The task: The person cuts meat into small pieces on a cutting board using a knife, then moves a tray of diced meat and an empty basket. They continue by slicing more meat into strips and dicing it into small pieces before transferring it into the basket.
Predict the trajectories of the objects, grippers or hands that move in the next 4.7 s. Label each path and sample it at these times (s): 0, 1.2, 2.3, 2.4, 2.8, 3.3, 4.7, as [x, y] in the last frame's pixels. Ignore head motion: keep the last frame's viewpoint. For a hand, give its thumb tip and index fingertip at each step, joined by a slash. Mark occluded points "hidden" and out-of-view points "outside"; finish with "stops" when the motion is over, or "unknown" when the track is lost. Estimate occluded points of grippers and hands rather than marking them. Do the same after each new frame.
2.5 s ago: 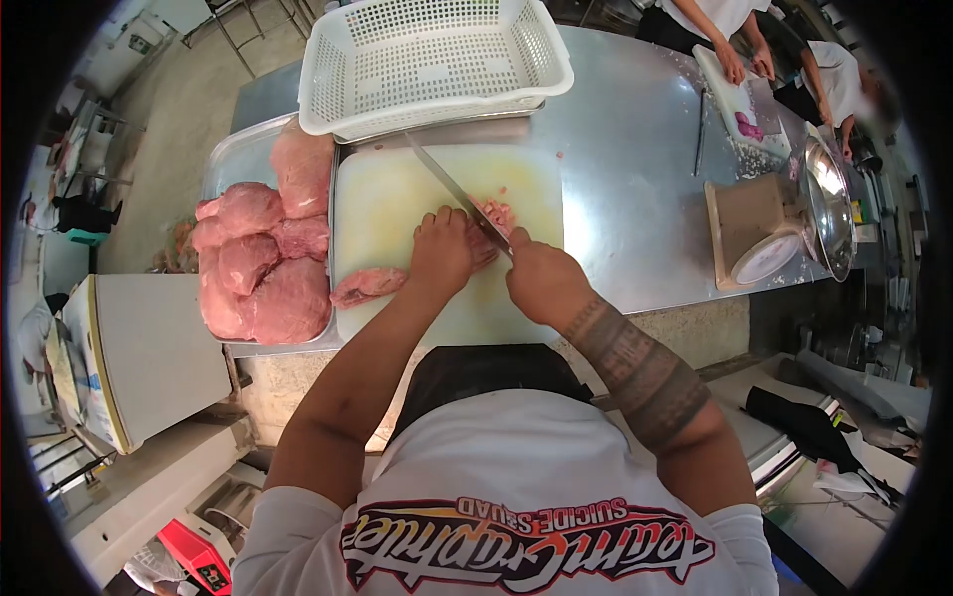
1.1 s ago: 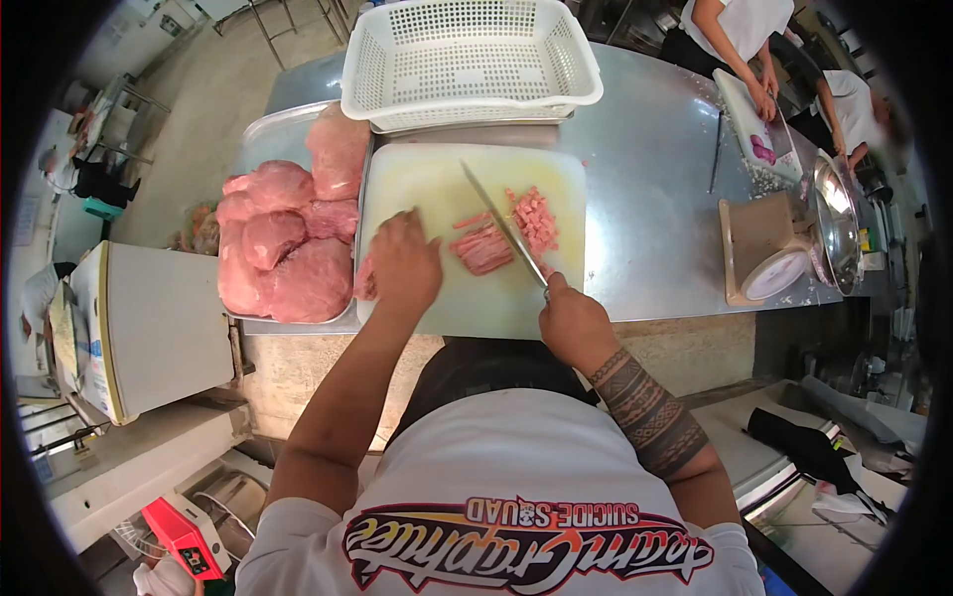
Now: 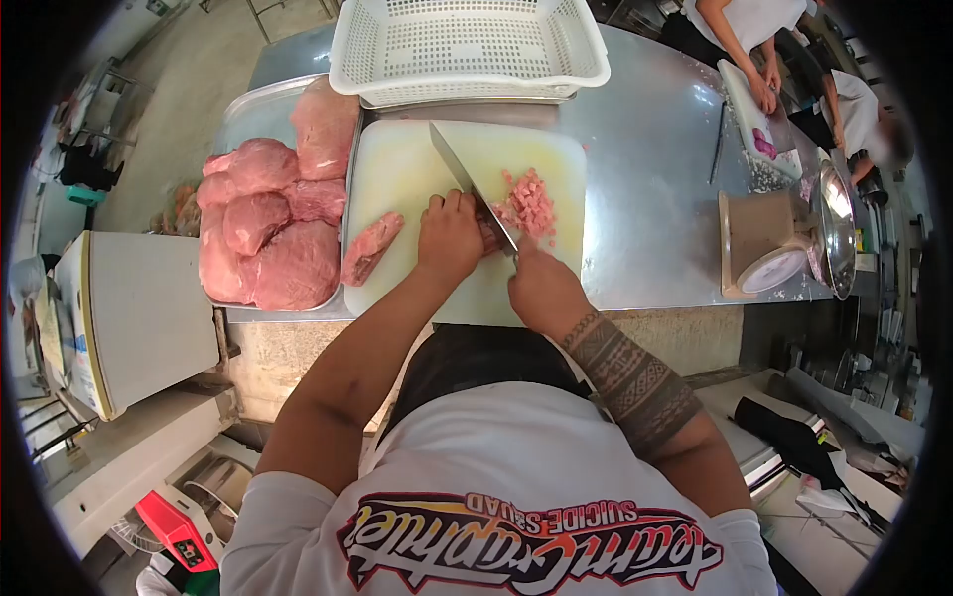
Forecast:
steel cleaver: [475, 191] [464, 194] [455, 225] [458, 229] [443, 215] [431, 198] [602, 278]
batch of cut pink meat: [509, 218] [500, 219] [493, 224] [494, 223] [494, 225] [491, 221] [532, 225]
left hand: [473, 223]/[468, 208] [454, 227]/[452, 213] [436, 229]/[441, 224] [437, 232]/[442, 224] [431, 235]/[436, 229] [431, 235]/[435, 233] [525, 271]/[526, 209]
right hand: [524, 276]/[528, 254] [512, 274]/[517, 250] [512, 315]/[519, 295] [507, 314]/[512, 297] [498, 301]/[504, 283] [483, 278]/[488, 260] [670, 326]/[667, 309]

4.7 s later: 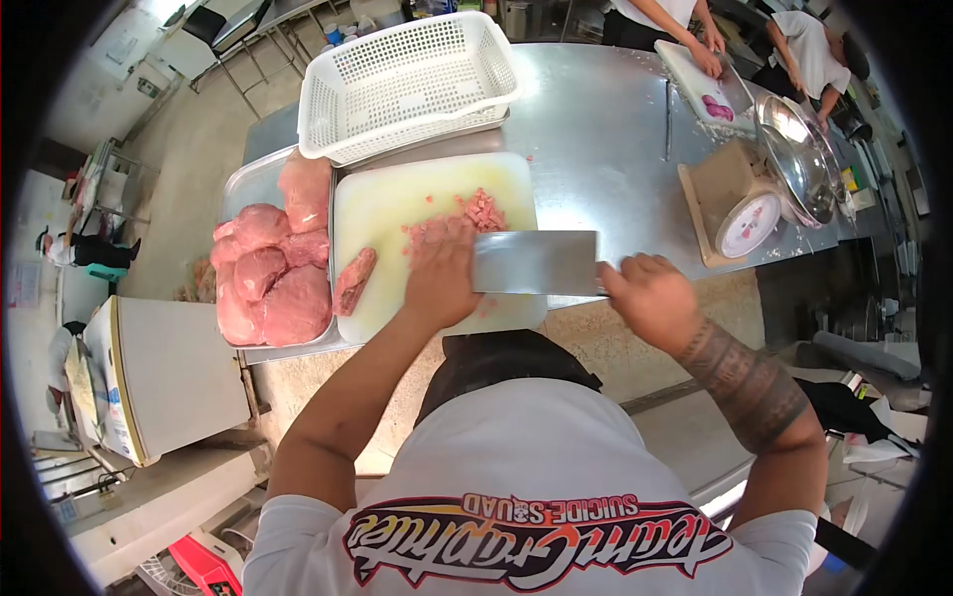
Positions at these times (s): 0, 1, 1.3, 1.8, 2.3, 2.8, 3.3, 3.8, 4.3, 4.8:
steel cleaver: [539, 262] [553, 238] [485, 241] [467, 195] [539, 226] [483, 254] [447, 160] [532, 262] [458, 240] [450, 241]
batch of cut pink meat: [454, 226] [477, 256] [470, 251] [457, 213] [442, 82] [436, 87] stops
oblong piece of raw meat: [354, 280] [354, 280] [354, 280] [354, 280] [354, 280] [354, 280] [354, 280] [354, 280] [436, 252] [439, 253]
left hand: [481, 277]/[468, 221] [510, 305]/[487, 242] [513, 279]/[485, 235] [497, 223]/[466, 173] [450, 106]/[443, 77] [477, 275]/[444, 238] [387, 43]/[375, 21] [346, 224]/[339, 223] [429, 265]/[407, 255] [432, 261]/[416, 225]
right hand: [621, 294]/[610, 277] [581, 292]/[578, 292] [512, 314]/[509, 308] [504, 278]/[501, 276] [569, 293]/[567, 299] [508, 319]/[509, 311] [491, 256]/[497, 247] [553, 338]/[556, 325] [517, 303]/[518, 285] [522, 312]/[525, 300]

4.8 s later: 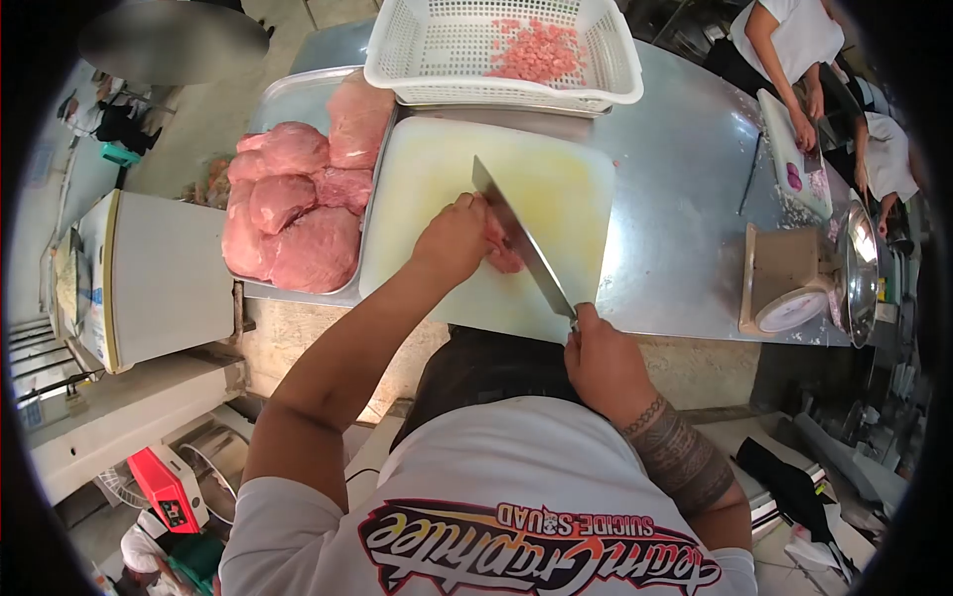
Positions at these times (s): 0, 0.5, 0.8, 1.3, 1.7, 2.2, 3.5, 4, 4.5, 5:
steel cleaver: [521, 235] [497, 217] [490, 196] [488, 218] [505, 221] [492, 207] [546, 212] [525, 210] [524, 222] [520, 226]
left hand: [489, 246]/[481, 200] [481, 245]/[476, 203] [485, 246]/[475, 217] [486, 246]/[480, 225] [484, 248]/[474, 219] [481, 246]/[475, 230] [487, 194]/[493, 184] [483, 202]/[493, 195] [474, 202]/[479, 196] [473, 209]/[478, 202]
right hand: [576, 338]/[582, 326] [549, 313]/[553, 299] [544, 284]/[547, 271] [541, 314]/[543, 297] [558, 327]/[563, 310] [543, 294]/[549, 276] [579, 316]/[589, 304] [562, 308]/[569, 292] [576, 325]/[582, 313] [572, 327]/[580, 313]

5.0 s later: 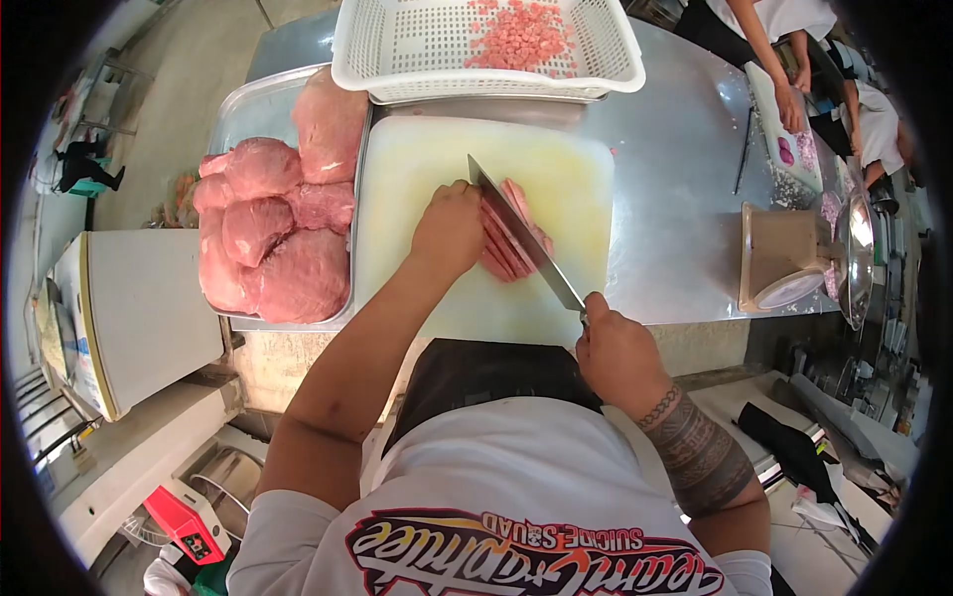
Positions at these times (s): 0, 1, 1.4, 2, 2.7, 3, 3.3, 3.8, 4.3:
steel cleaver: [524, 234] [608, 230] [586, 228] [538, 226] [524, 201] [506, 193] [503, 201] [495, 201] [484, 195]
left hand: [469, 216]/[473, 207] [497, 272]/[545, 232] [519, 272]/[517, 213] [514, 230]/[499, 202] [519, 237]/[497, 211] [516, 235]/[495, 211] [514, 235]/[493, 212] [509, 245]/[486, 219] [506, 237]/[480, 216]
right hand: [588, 338]/[595, 323] [613, 337]/[625, 325] [589, 330]/[602, 321] [589, 312]/[596, 302] [577, 295]/[578, 281] [559, 278]/[558, 267] [559, 292]/[559, 283] [555, 291]/[557, 273] [544, 283]/[547, 267]

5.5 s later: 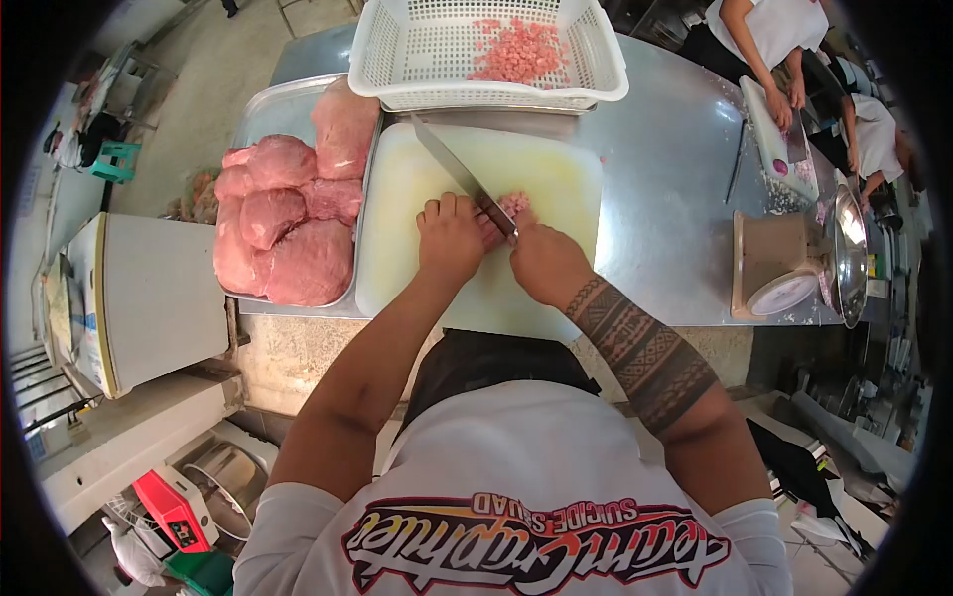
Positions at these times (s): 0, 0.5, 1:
left hand: [492, 232]/[467, 208] [481, 231]/[464, 209] [467, 230]/[456, 216]

